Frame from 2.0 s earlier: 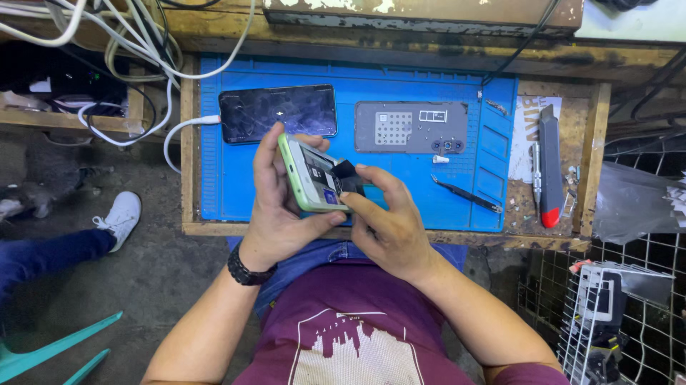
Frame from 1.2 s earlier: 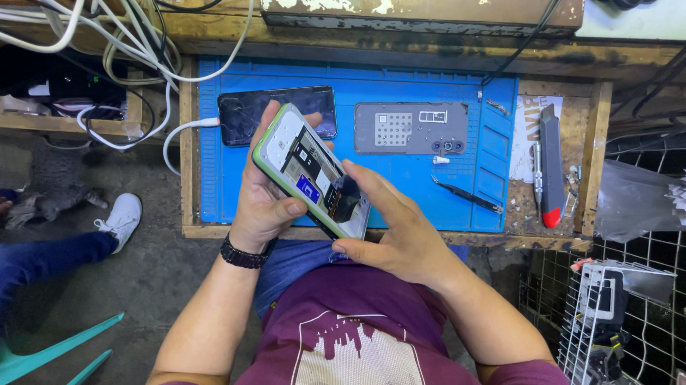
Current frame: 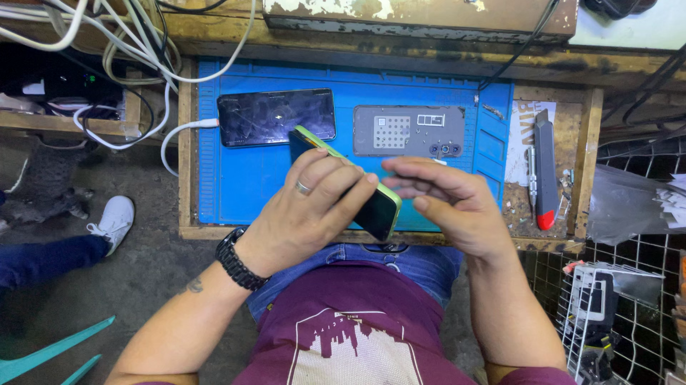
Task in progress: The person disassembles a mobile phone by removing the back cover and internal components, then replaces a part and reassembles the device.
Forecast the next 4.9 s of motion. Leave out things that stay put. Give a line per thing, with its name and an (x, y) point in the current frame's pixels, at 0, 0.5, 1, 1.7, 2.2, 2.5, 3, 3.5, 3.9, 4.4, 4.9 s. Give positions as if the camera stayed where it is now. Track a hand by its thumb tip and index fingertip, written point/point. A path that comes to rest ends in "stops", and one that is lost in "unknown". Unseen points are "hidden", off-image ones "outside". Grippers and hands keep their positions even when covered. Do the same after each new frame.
green phone housing frame: (347, 167) (346, 172) (342, 172) (341, 166) (347, 152) (341, 156) (329, 167) (321, 177) (329, 183) (333, 185) (325, 180)
black phone body with screen and circuit board: (343, 187) (340, 186) (335, 183) (333, 176) (336, 188) (337, 192) (315, 196) (302, 204) (299, 210) (302, 200) (308, 193)
left hand: (348, 206)/(375, 177) (335, 196)/(343, 173) (322, 188)/(342, 181) (325, 187)/(347, 180) (314, 193)/(339, 185) (310, 192)/(332, 186) (302, 186)/(307, 198) (289, 194)/(288, 212) (291, 188)/(289, 200) (300, 184)/(290, 189) (301, 173)/(302, 173)
right hand: (412, 200)/(398, 163) (392, 212)/(376, 195) (384, 199)/(366, 185) (370, 193)/(358, 174) (392, 185)/(377, 164) (387, 194)/(361, 161) (386, 211)/(358, 180) (371, 231)/(347, 197) (361, 249)/(350, 210) (360, 245)/(353, 198) (339, 247)/(335, 197)

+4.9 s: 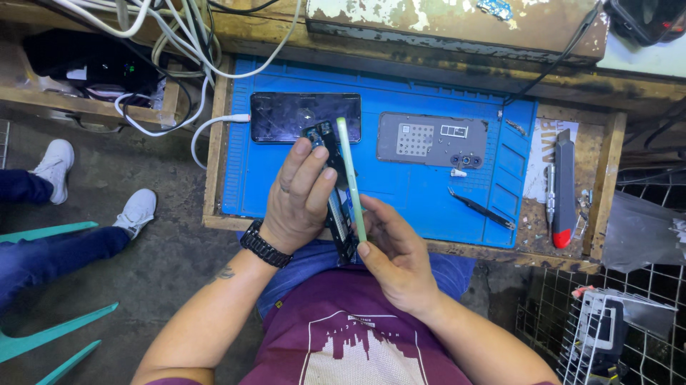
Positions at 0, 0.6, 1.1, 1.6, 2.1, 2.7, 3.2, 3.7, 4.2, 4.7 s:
green phone housing frame: (352, 182) (366, 177) (366, 170) (381, 166) (376, 170) (362, 176) (347, 171) (356, 155) (359, 156) (380, 177)
black phone body with screen and circuit board: (333, 192) (342, 179) (342, 173) (347, 170) (344, 167) (358, 174) (362, 177) (367, 170) (370, 169) (374, 182)
left hand: (327, 174)/(332, 172) (349, 173)/(304, 139) (319, 195)/(337, 134) (337, 187)/(332, 133) (335, 160)/(333, 136) (348, 166)/(340, 129) (329, 159)/(347, 135) (378, 171)/(373, 143) (374, 170)/(371, 143) (335, 165)/(361, 148)
right hand: (360, 247)/(359, 199) (335, 243)/(356, 206) (341, 230)/(358, 198) (379, 220)/(374, 200) (375, 225)/(372, 204) (353, 233)/(359, 206) (346, 227)/(354, 194) (363, 205)/(378, 154) (362, 209)/(379, 158) (371, 226)/(387, 192)

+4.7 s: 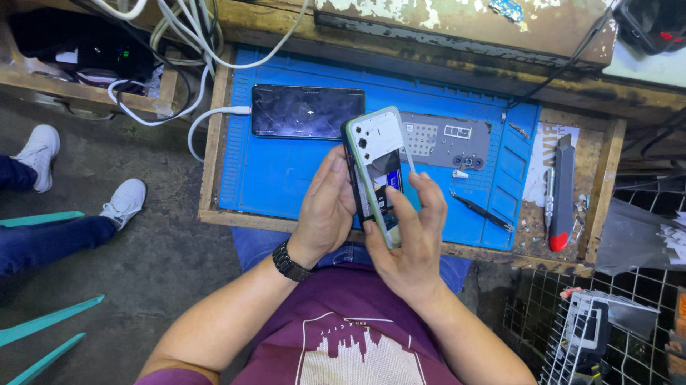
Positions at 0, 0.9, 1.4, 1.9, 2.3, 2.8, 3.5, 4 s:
green phone housing frame: (383, 174) (384, 170) (380, 166) (396, 170) (380, 158) (372, 154) (382, 151) (384, 157)
black phone body with screen and circuit board: (376, 179) (382, 173) (379, 169) (390, 172) (372, 165) (366, 158) (378, 155) (380, 160)
left hand: (337, 160)/(365, 144) (343, 170)/(366, 142) (365, 176)/(369, 133) (390, 205)/(377, 130) (371, 168)/(344, 98) (353, 146)/(326, 95) (334, 130)/(364, 125) (337, 139)/(356, 127)
right hand: (372, 223)/(390, 190) (365, 218)/(397, 174) (360, 220)/(402, 165) (388, 239)/(408, 162) (398, 225)/(405, 156) (398, 213)/(401, 155) (425, 196)/(436, 169) (430, 200)/(444, 177)

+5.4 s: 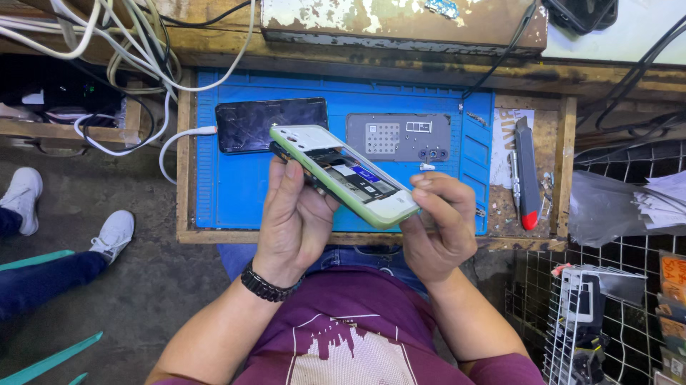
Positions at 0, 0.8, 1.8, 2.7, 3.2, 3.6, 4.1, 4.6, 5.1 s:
green phone housing frame: (344, 175) (361, 179) (344, 161) (343, 196) (350, 215) (347, 225) (335, 208) (329, 195) (331, 187)
black phone body with screen and circuit board: (342, 178) (359, 176) (340, 167) (350, 196) (357, 215) (351, 228) (337, 212) (330, 198) (333, 190)
left hand: (293, 165)/(299, 140) (308, 167)/(334, 155) (304, 173)/(280, 151) (338, 248)/(258, 188) (345, 272)/(264, 207) (315, 252)/(295, 168) (341, 215)/(289, 143) (352, 200)/(264, 131) (354, 194)/(272, 121)
right hand: (400, 206)/(417, 192) (400, 200)/(412, 183) (403, 193)/(423, 158) (393, 226)/(397, 224) (445, 192)/(411, 157) (379, 223)/(364, 204) (372, 210)/(358, 194) (367, 204)/(358, 185) (367, 207)/(361, 182)

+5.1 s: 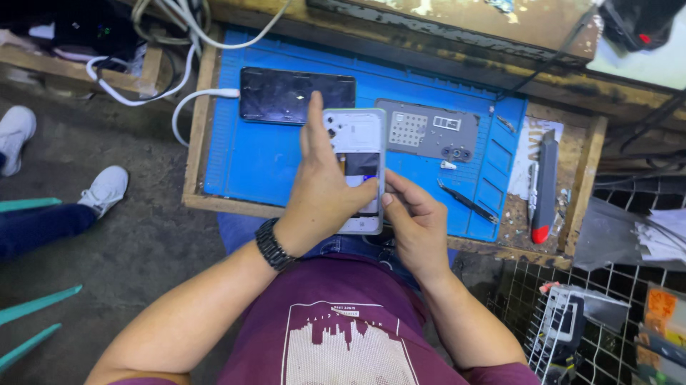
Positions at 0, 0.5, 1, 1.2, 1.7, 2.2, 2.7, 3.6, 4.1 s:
green phone housing frame: (354, 171) (374, 161) (376, 160) (375, 161) (384, 161) (383, 164) (379, 169) (365, 274) (358, 262)
black phone body with screen and circuit board: (355, 174) (374, 166) (376, 164) (375, 164) (384, 164) (383, 167) (379, 172) (363, 282) (352, 279)
left hand: (378, 181)/(307, 91) (381, 174)/(328, 91) (386, 172)/(330, 90) (385, 170)/(329, 88) (371, 173)/(353, 98) (373, 175)/(349, 97) (379, 188)/(344, 103) (350, 283)/(343, 259) (338, 257)/(333, 247)
right hand: (385, 197)/(382, 171) (394, 191)/(388, 169) (396, 195)/(392, 169) (395, 196)/(394, 170) (390, 190)/(387, 164) (395, 190)/(389, 167) (398, 193)/(394, 174) (391, 279)/(382, 254) (384, 252)/(375, 238)

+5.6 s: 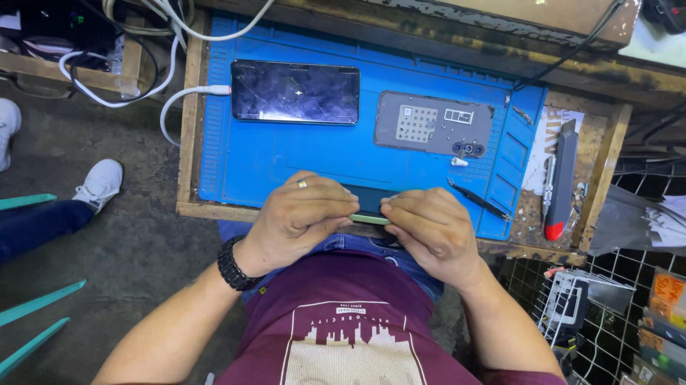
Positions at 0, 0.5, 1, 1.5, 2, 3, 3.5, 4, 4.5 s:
green phone housing frame: (368, 219) (374, 225) (374, 223) (359, 215) (351, 215) (371, 234) (379, 241) stops
black phone body with screen and circuit board: (368, 203) (371, 204) (371, 203) (362, 202) (352, 201) (371, 214) (378, 218) stops
left hand: (347, 224)/(354, 210) (369, 232)/(372, 217) (373, 228)/(371, 214) (349, 224)/(346, 203) (332, 221)/(332, 209) (355, 248)/(352, 228) (361, 256)/(363, 237) (361, 254)/(361, 226) (358, 250)/(360, 227)
right hand: (386, 227)/(386, 210) (377, 230)/(378, 212) (379, 225)/(380, 209) (382, 221)/(379, 202) (367, 221)/(368, 202) (387, 249)/(389, 222) (398, 256)/(403, 230) (411, 252)/(420, 231) (411, 250)/(421, 229)

